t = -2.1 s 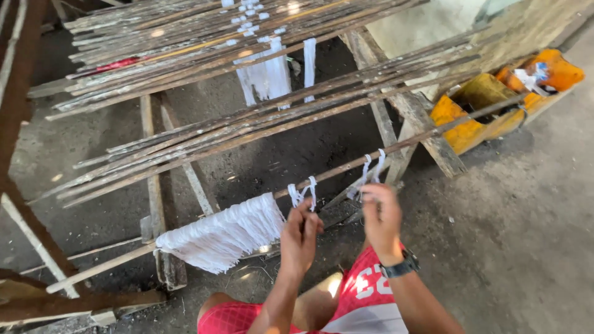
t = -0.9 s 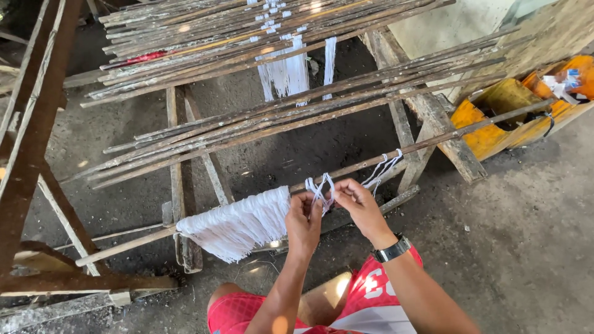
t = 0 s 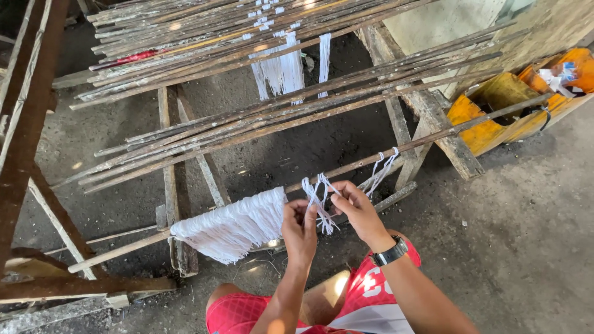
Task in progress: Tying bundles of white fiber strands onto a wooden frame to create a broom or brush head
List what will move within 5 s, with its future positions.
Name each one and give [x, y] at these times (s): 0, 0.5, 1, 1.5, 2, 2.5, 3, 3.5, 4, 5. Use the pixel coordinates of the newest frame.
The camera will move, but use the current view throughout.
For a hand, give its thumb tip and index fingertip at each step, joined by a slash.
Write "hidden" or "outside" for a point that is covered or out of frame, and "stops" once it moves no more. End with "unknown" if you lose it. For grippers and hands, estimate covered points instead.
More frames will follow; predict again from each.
tangled bunch of white strings: [319, 198] [322, 196] [324, 200] [323, 198] [324, 202] [322, 200] [319, 203] [316, 201] [320, 207] [347, 205]
left hand: [310, 206]/[311, 206] [322, 205]/[315, 204] [318, 206]/[317, 205] [310, 202]/[317, 204] [314, 213]/[319, 215] [306, 217]/[313, 214] [308, 231]/[316, 230] [319, 228]/[321, 241] [308, 243]/[304, 242] [339, 216]/[337, 204]
right hand: [333, 196]/[328, 190] [326, 196]/[323, 201] [328, 201]/[328, 198] [331, 198]/[330, 199] [334, 198]/[331, 202] [332, 209]/[332, 209] [331, 214]/[327, 207] [310, 212]/[309, 211] [313, 211]/[311, 212] [355, 213]/[347, 209]

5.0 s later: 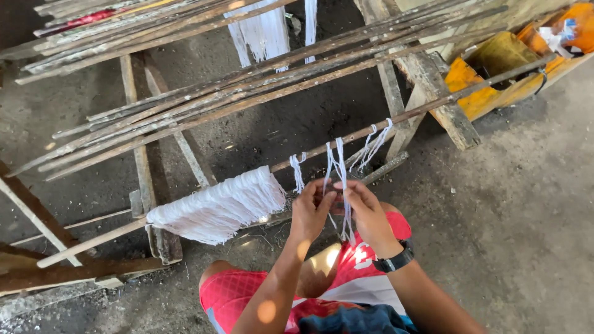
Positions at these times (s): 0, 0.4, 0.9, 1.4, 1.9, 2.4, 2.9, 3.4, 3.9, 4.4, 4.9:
tangled bunch of white strings: [338, 181] [335, 182] [331, 169] [327, 165] [324, 164] [325, 178] [320, 178] [320, 174] [321, 174] [321, 174] [316, 178]
left hand: [330, 193]/[328, 181] [339, 196]/[340, 191] [336, 179]/[330, 172] [319, 172]/[320, 168] [321, 171]/[318, 168] [321, 162]/[326, 170] [321, 174]/[321, 175] [315, 178]/[316, 180] [316, 175]/[317, 172] [314, 175]/[315, 170] [313, 185]/[314, 184]
right hand: [347, 190]/[338, 185] [345, 196]/[343, 192] [339, 171]/[335, 167] [355, 161]/[348, 159] [331, 164]/[332, 160] [363, 141]/[361, 144] [329, 167]/[329, 167] [337, 169]/[331, 164] [323, 177]/[324, 172] [336, 165]/[335, 163] [328, 176]/[328, 169]

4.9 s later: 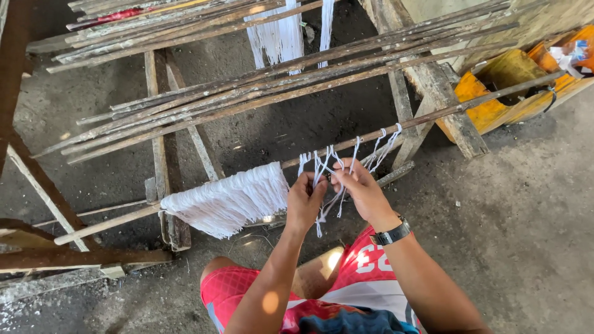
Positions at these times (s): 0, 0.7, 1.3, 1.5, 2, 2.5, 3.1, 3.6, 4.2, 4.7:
tangled bunch of white strings: [325, 176] [327, 171] [328, 175] [328, 179] [329, 176] [324, 177] [318, 173] [322, 169] [324, 170] [318, 163]
left hand: [322, 183]/[323, 183] [317, 186]/[306, 176] [337, 191]/[338, 196] [334, 194]/[335, 200] [325, 207]/[327, 208] [316, 208]/[319, 206] [319, 190]/[324, 189] [320, 179]/[300, 167] [318, 172]/[305, 171] [347, 186]/[347, 168]
right hand: [337, 174]/[337, 168] [348, 196]/[345, 194] [342, 202]/[341, 199] [337, 210]/[336, 204] [347, 206]/[347, 206] [347, 218]/[347, 217] [343, 183]/[338, 179] [326, 169]/[328, 167] [353, 156]/[353, 154] [367, 152]/[367, 153]

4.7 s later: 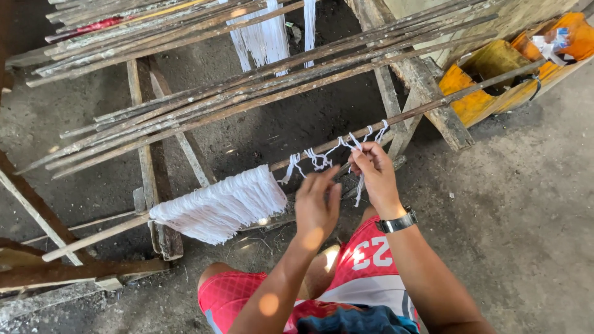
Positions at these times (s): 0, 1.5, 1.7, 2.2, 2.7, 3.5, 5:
tangled bunch of white strings: [311, 161] [311, 161] [311, 161] [300, 166] [304, 165] [314, 173] [313, 182]
small bundle of white strings: [375, 136] [401, 132] stops
thin white string loop: hidden [329, 146] [329, 146] [337, 168] [347, 152] stops
left hand: [337, 186]/[336, 167] [305, 202]/[304, 192] [302, 195]/[305, 186] [299, 193]/[303, 184] [298, 188]/[303, 179] [297, 184]/[291, 165] [317, 198]/[316, 200]
right hand: [356, 151]/[355, 152] [404, 131]/[415, 120] [345, 164]/[349, 148] [342, 153]/[336, 151] [322, 172]/[321, 158] [324, 182]/[316, 176] [325, 201]/[323, 199]

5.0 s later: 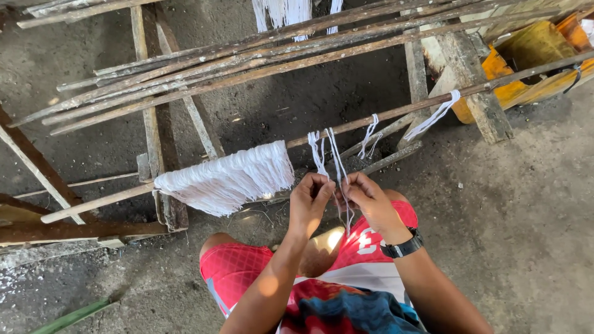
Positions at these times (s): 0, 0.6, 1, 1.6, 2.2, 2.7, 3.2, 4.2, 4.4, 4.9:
left hand: [331, 184]/[330, 185] [333, 203]/[331, 205] [334, 207]/[332, 208] [338, 210]/[335, 211] [337, 212]/[338, 212] [336, 212]/[342, 214] [340, 218]/[337, 219] [337, 210]/[338, 224] [340, 217]/[336, 220] [337, 217]/[335, 218]
right hand: [340, 188]/[338, 186] [336, 197]/[335, 195] [331, 198]/[330, 192] [329, 199]/[330, 195] [336, 196]/[334, 191] [329, 197]/[329, 199] stops

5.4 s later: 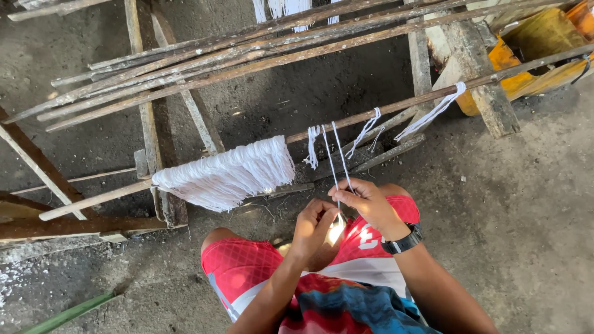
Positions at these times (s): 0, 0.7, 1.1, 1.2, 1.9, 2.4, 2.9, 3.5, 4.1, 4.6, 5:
tangled bunch of white strings: [336, 165] [334, 165] [334, 167] [336, 166] [327, 161] [324, 161] [334, 155] [315, 163] [325, 175] [322, 157] [327, 166]
left hand: [334, 208]/[336, 212] [333, 212]/[330, 216] [332, 214]/[342, 216] [333, 215]/[339, 218] [329, 202]/[324, 206] [333, 210]/[328, 213] [312, 180]/[310, 166] [302, 175]/[301, 173] [314, 164]/[307, 160] [304, 160]/[300, 154] [312, 185]/[314, 168]
right hand: [333, 193]/[329, 191] [328, 192]/[324, 193] [330, 187]/[325, 188] [330, 187]/[325, 188] [323, 181]/[318, 181] [324, 187]/[319, 168] [348, 129]/[347, 132] [303, 149]/[306, 142] [316, 154]/[316, 147] [337, 144]/[336, 144] [336, 153]/[338, 156]

